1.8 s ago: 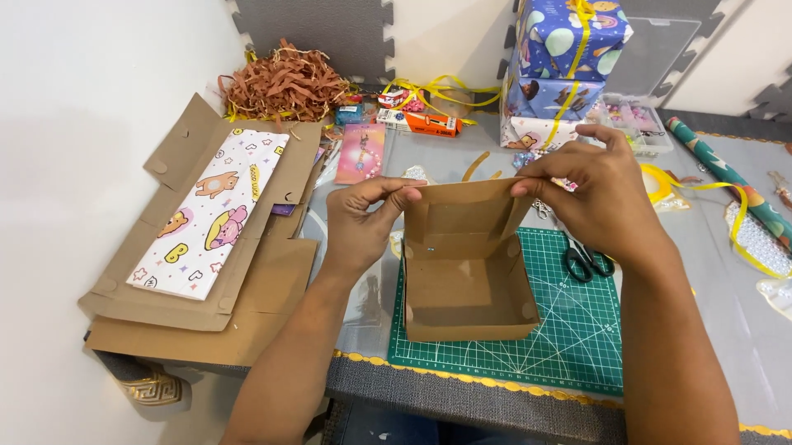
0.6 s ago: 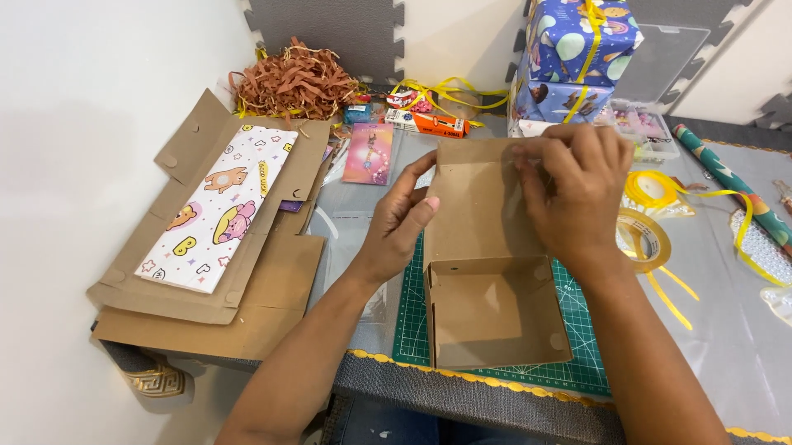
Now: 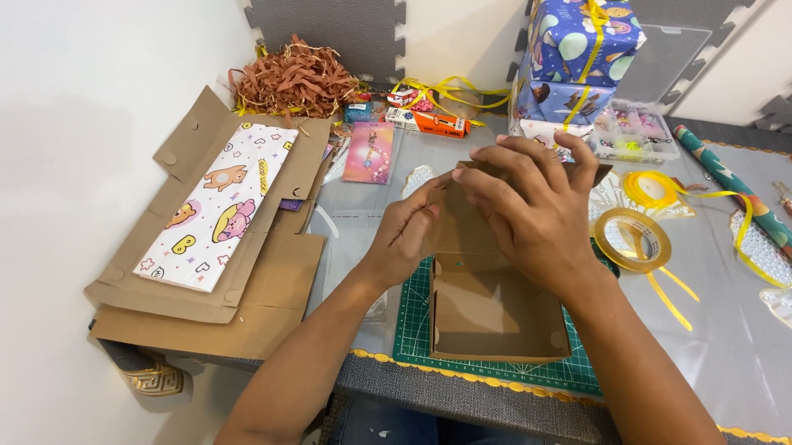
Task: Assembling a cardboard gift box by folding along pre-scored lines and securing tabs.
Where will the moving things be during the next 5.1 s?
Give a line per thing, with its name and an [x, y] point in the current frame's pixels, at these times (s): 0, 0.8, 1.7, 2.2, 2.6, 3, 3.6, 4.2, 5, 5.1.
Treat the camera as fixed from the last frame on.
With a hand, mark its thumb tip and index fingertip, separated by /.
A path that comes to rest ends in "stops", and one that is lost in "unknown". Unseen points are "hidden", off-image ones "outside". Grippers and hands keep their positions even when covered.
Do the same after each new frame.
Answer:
brown cardboard box with hinged lid: [497, 262] [483, 257] [469, 243] [501, 249] [506, 253] [505, 244] [481, 229] [468, 256] stops
left hand: [433, 206]/[459, 174] [422, 192]/[433, 161] [400, 189]/[401, 153] [431, 252]/[436, 181] [457, 286]/[511, 247] [487, 263]/[494, 241] [425, 221]/[439, 212] [459, 322]/[456, 329] [467, 326]/[468, 326] [467, 325]/[468, 325]
right hand: [478, 178]/[460, 174] [519, 175]/[543, 125] [519, 161]/[536, 147] [552, 150]/[548, 130] [515, 160]/[519, 145] [508, 178]/[522, 134] [470, 250]/[471, 237] [485, 346]/[491, 341] [496, 357]/[491, 352] [488, 351]/[491, 351]

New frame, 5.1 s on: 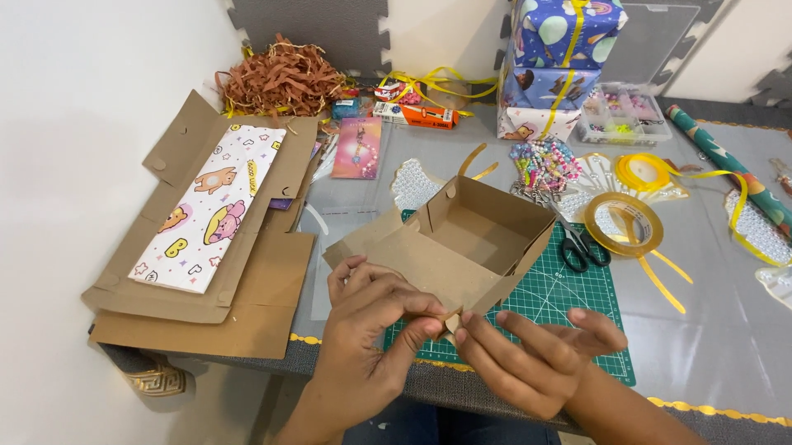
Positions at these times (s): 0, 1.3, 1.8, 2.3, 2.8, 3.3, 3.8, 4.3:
left hand: [440, 315]/[443, 316] [438, 313]/[444, 325] [444, 299]/[445, 312] [442, 291]/[445, 305] [439, 289]/[441, 307] [471, 308]/[448, 293] [461, 301]/[443, 289] [344, 229]/[366, 224]
right hand: [463, 341]/[468, 341] [459, 329]/[466, 337] [462, 301]/[464, 314] [455, 313]/[459, 299] [458, 300]/[462, 293] [464, 301]/[463, 298] [465, 294]/[494, 283] [519, 218]/[517, 211]

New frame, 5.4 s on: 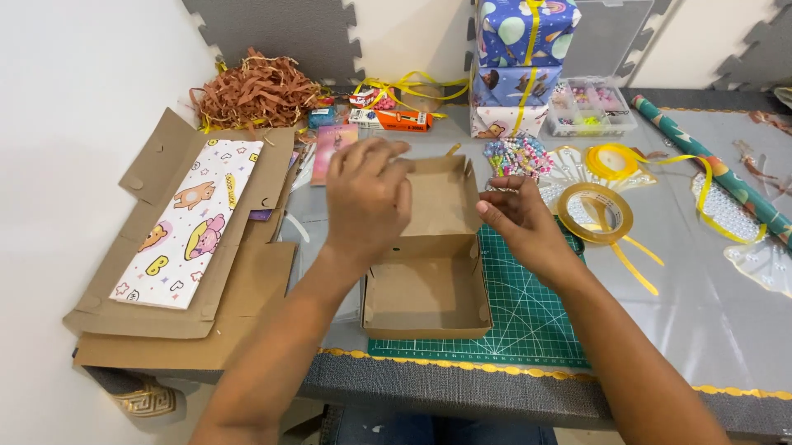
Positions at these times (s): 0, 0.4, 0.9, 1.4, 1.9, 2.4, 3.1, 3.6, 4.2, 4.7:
left hand: [395, 172]/[413, 170] [415, 176]/[377, 144] [473, 168]/[460, 167] [480, 187]/[478, 188] [505, 201]/[501, 194] [503, 201]/[504, 199] [504, 207]/[505, 209] [505, 208]/[503, 209] [496, 201]/[500, 197] [497, 198]/[497, 200]
right hand: [480, 208]/[492, 184] [462, 216]/[477, 202] [480, 212]/[500, 172] [502, 211]/[512, 193] [527, 196]/[518, 196] [520, 197]/[520, 201] [520, 202]/[521, 208] [517, 205]/[519, 208] [511, 202]/[523, 198] [521, 197]/[511, 197]

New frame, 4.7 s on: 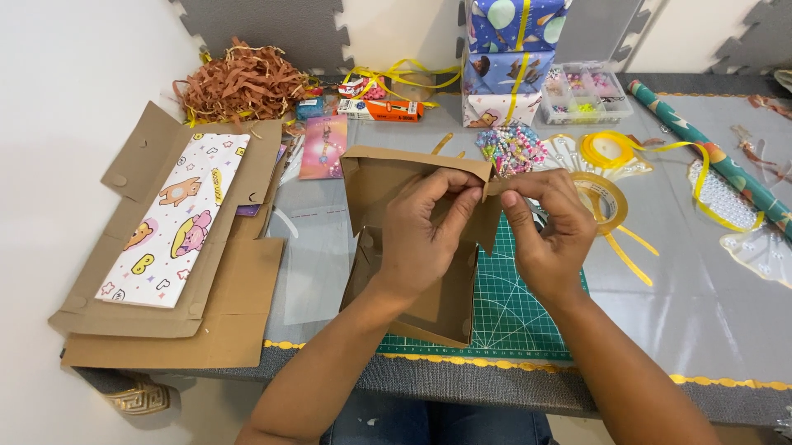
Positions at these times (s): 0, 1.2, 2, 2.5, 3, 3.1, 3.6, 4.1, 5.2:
brown cardboard box with hinged lid: [417, 244] [419, 244] [417, 250] [416, 252] [416, 253] [415, 253] [416, 253] [421, 243] [435, 204]
left hand: [480, 188]/[481, 190] [478, 194]/[477, 189] [503, 216]/[487, 210] [472, 194]/[484, 201] [463, 191]/[483, 197] [462, 192]/[483, 196] [452, 187]/[459, 190] [361, 176]/[316, 110] [371, 206]/[373, 171]
right hand: [506, 186]/[496, 186] [491, 195]/[514, 173] [482, 211]/[491, 181] [496, 206]/[503, 198] [500, 200]/[498, 200] [502, 198]/[497, 199] [481, 213]/[497, 199] [487, 200]/[500, 146] [482, 187]/[494, 161]

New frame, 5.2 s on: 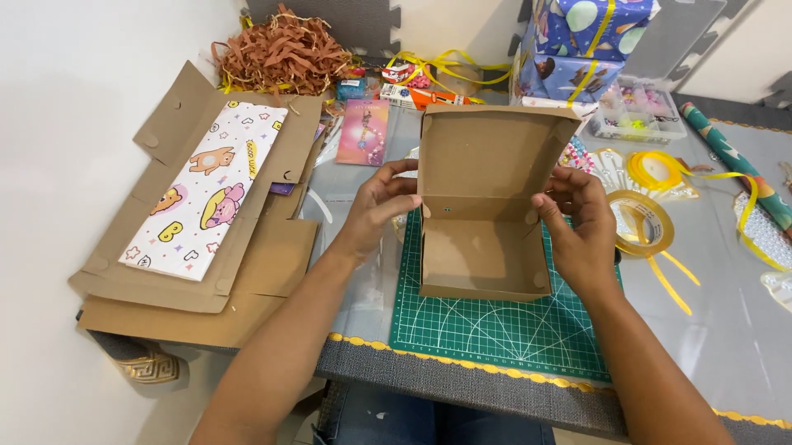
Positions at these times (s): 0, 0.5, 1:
right hand: [539, 196]/[555, 171] [532, 197]/[547, 176] [522, 206]/[525, 206]

